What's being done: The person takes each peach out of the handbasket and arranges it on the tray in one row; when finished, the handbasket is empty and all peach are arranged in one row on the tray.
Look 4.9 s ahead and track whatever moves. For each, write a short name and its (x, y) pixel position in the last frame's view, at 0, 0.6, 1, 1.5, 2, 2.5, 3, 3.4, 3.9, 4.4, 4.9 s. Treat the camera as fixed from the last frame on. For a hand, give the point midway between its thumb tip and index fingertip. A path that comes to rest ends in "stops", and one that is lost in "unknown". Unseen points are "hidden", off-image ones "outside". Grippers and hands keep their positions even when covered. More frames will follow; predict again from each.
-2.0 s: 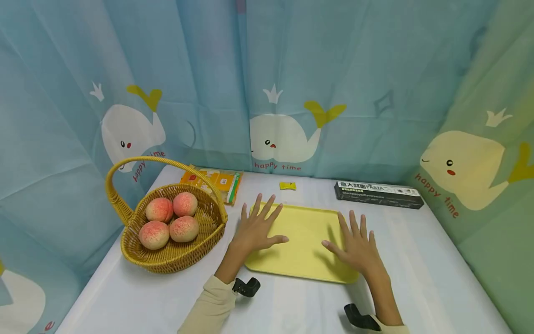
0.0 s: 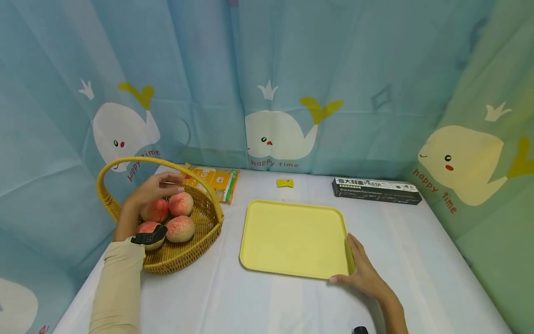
pink and cream peach: (181, 204) (182, 203) (181, 204) (182, 204) (181, 201) (185, 191) (183, 195) (181, 202) (189, 223) (223, 245) (255, 242)
left hand: (192, 184) (194, 195) (195, 201) (197, 203) (196, 198) (198, 189) (199, 192) (199, 201) (207, 224) (240, 247) (273, 245)

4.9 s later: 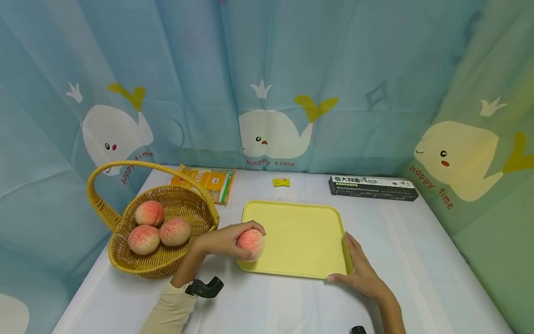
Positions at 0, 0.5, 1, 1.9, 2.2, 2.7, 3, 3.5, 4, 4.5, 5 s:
pink and cream peach: (250, 244) (264, 235) (278, 229) (314, 222) (322, 221) (328, 221) stops
left hand: (269, 246) (282, 239) (292, 230) (326, 221) (334, 220) (341, 221) (342, 220) (342, 219) (341, 219) (337, 219) (325, 221)

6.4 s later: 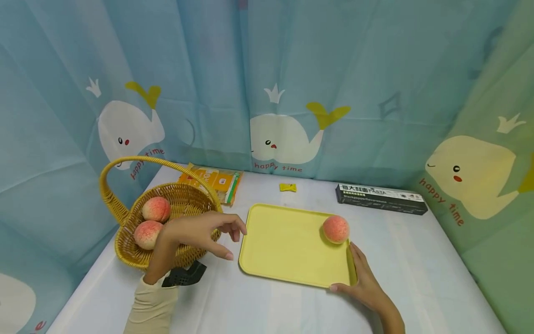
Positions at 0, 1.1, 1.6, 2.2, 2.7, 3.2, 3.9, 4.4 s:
pink and cream peach: (156, 210) (157, 209) (170, 209) (171, 210) (170, 210) (169, 205) (171, 200) (173, 202)
left hand: (250, 246) (178, 195) (182, 206) (186, 208) (184, 208) (182, 202) (185, 198) (190, 201)

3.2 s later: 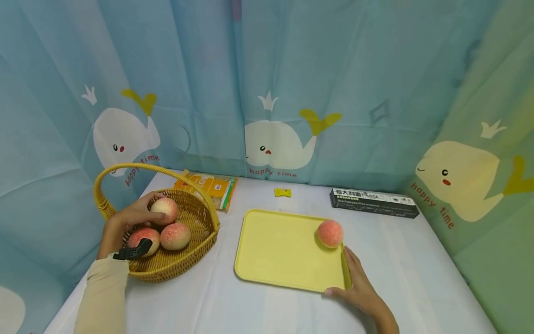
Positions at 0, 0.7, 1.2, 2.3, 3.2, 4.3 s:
pink and cream peach: (164, 211) (166, 205) (168, 208) (206, 233) (267, 241) (290, 232)
left hand: (177, 207) (181, 203) (185, 206) (225, 234) (285, 240) (304, 235)

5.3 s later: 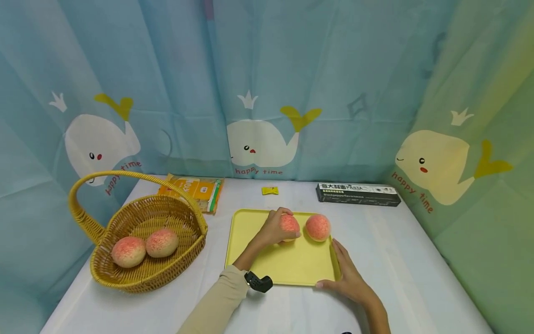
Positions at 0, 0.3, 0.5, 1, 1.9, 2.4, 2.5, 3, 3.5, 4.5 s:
left hand: (306, 224) (307, 224) (305, 225) (309, 224) (311, 224) (310, 224) (309, 224) (307, 224) (301, 225) (270, 260)

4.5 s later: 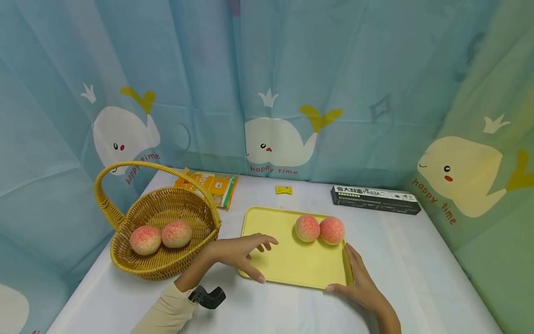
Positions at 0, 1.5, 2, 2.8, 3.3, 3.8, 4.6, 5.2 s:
pink and cream peach: (177, 234) (177, 234) (177, 234) (179, 231) (180, 224) (178, 223) (201, 233) (232, 235)
left hand: (282, 260) (192, 227) (193, 233) (196, 229) (196, 223) (197, 222) (221, 234) (250, 239)

